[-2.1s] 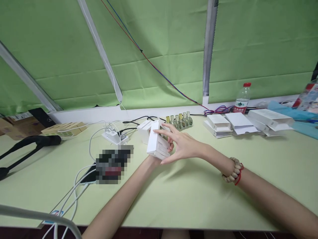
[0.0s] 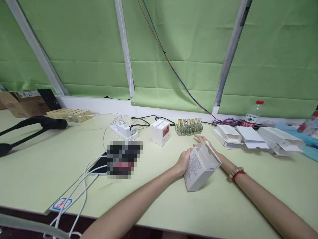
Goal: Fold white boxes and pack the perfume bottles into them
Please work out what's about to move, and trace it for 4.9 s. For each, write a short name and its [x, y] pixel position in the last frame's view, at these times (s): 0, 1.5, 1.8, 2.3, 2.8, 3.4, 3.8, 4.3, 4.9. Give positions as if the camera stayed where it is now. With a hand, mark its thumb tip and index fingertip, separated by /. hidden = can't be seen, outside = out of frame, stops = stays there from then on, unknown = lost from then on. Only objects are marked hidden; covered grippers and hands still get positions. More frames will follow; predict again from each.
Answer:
white perfume carton: [201, 169] [196, 169] [198, 169] [199, 168] [199, 168] [198, 163] [183, 144] [183, 147] [180, 142]
glass perfume bottle: [189, 128] hidden [190, 131] [193, 135] [192, 135] [192, 129] [195, 119] [182, 125] [177, 133]
left hand: [193, 149]/[194, 156] [194, 148]/[191, 156] [194, 150]/[191, 157] [194, 150]/[192, 157] [194, 150]/[191, 157] [187, 141]/[194, 151] [173, 135]/[175, 139] [181, 138]/[175, 137] [181, 139]/[173, 138]
right hand: [197, 146]/[194, 136] [186, 124]/[185, 120] [190, 123]/[189, 123] [194, 128]/[191, 126] [193, 127]/[195, 127] [192, 135]/[191, 125] [195, 120]/[196, 112] [184, 128]/[180, 119] [182, 136]/[180, 131]

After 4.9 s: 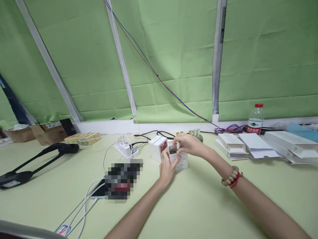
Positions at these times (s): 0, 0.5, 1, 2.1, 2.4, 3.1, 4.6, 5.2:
white perfume carton: [179, 157] [178, 156] [179, 156] [180, 156] [179, 157] [179, 157] [168, 147] [165, 147]
left hand: [178, 154]/[171, 154] [177, 154]/[171, 151] [170, 151]/[173, 147] [175, 153]/[177, 150] [178, 152]/[176, 150] [179, 154]/[176, 149] [170, 154]/[166, 142] [167, 153]/[165, 145]
right hand: [179, 152]/[175, 147] [181, 143]/[179, 143] [183, 148]/[183, 147] [182, 148]/[179, 148] [181, 150]/[178, 149] [180, 151]/[178, 151] unknown

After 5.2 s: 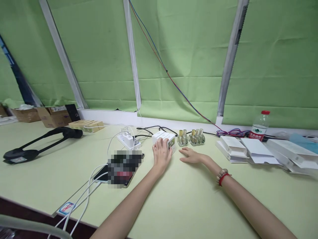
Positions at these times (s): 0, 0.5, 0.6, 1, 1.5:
white perfume carton: [168, 141] [169, 143] [170, 143] [174, 148] [174, 148]
left hand: [169, 148]/[168, 140] [171, 152]/[170, 142] [172, 154]/[171, 145] [174, 177]/[176, 176] [174, 181]/[177, 180]
right hand: [180, 159]/[180, 150] [184, 159]/[184, 153] [186, 160]/[187, 155] [193, 177]/[194, 169] [204, 186]/[194, 186]

